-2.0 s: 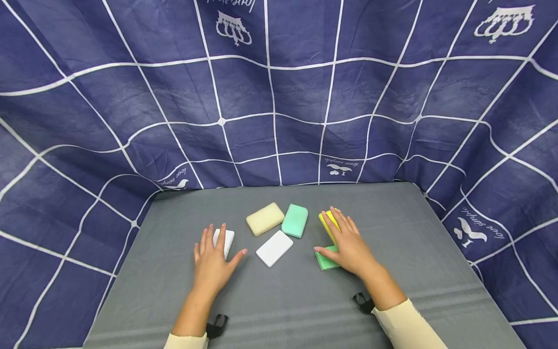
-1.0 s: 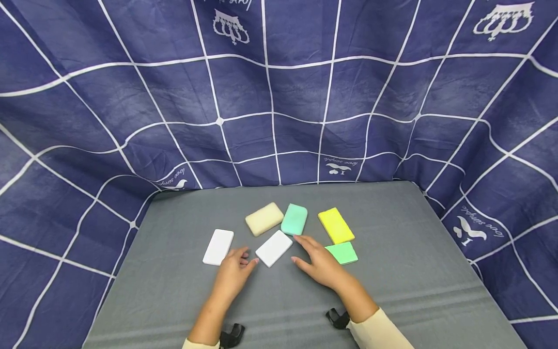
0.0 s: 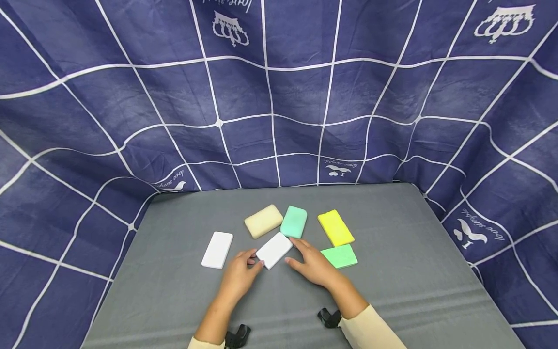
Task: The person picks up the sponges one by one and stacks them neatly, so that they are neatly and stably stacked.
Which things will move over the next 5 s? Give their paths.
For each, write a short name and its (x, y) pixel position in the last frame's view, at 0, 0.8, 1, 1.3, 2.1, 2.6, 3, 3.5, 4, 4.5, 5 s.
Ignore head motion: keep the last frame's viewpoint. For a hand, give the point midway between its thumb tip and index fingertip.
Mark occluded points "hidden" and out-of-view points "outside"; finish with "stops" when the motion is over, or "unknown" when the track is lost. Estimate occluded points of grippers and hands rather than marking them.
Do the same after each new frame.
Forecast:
white sponge: (274, 250) (278, 252) (279, 253) (281, 256) stops
right hand: (284, 251) (289, 254) (291, 255) (293, 257) (293, 259) (292, 259) (294, 253) (305, 246) (321, 246) (337, 249) (350, 252)

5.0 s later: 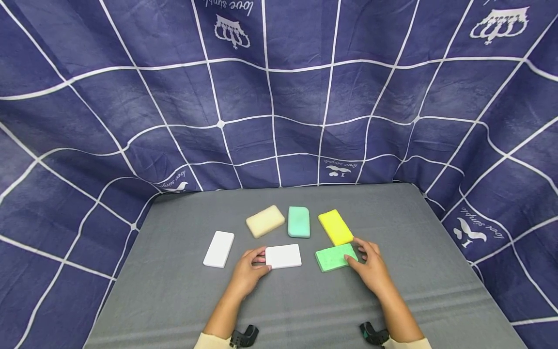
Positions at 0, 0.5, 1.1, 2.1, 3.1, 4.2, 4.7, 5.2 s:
bright green sponge: (337, 257) (336, 257) (336, 257) (333, 258) (315, 250) (292, 252) (287, 252) (284, 253)
right hand: (350, 250) (350, 253) (347, 256) (345, 260) (327, 253) (304, 256) (298, 256) (295, 257)

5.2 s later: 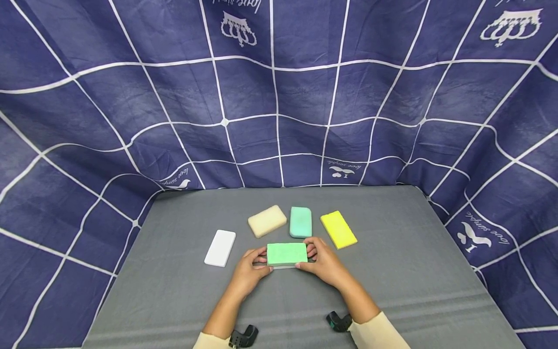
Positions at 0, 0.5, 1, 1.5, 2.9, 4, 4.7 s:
left hand: (265, 262) (266, 262) (266, 260) (268, 259) (267, 259) (230, 249) (213, 252)

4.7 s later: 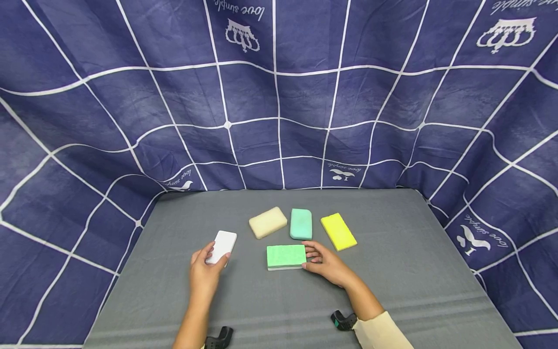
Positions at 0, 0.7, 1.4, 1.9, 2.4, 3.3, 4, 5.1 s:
white sponge: (221, 249) (221, 249) (222, 249) (222, 246) (223, 241) (242, 240) (262, 244) (282, 251)
left hand: (214, 252) (210, 259) (210, 261) (209, 260) (209, 255) (224, 250) (242, 251) (263, 255)

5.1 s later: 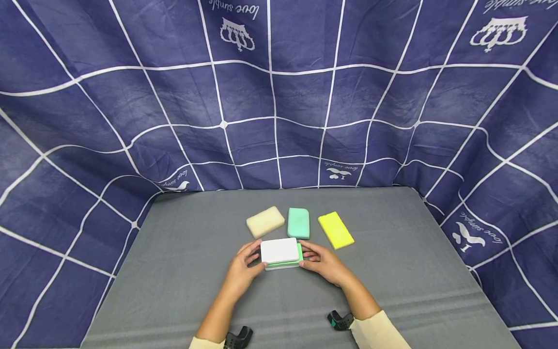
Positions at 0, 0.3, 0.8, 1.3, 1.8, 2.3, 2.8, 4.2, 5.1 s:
right hand: (296, 255) (296, 255) (296, 255) (296, 255) (296, 255) (298, 253) (313, 241) (342, 238) (343, 242)

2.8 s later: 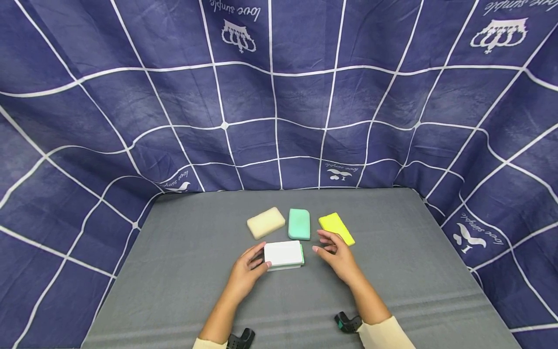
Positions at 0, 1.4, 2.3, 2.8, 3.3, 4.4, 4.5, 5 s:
bright yellow sponge: (337, 230) (336, 232) (336, 231) (337, 231) (337, 232) (326, 226) (324, 225) (313, 229)
right hand: (314, 242) (343, 239) (344, 243) (343, 244) (343, 243) (337, 236) (336, 236) (326, 239)

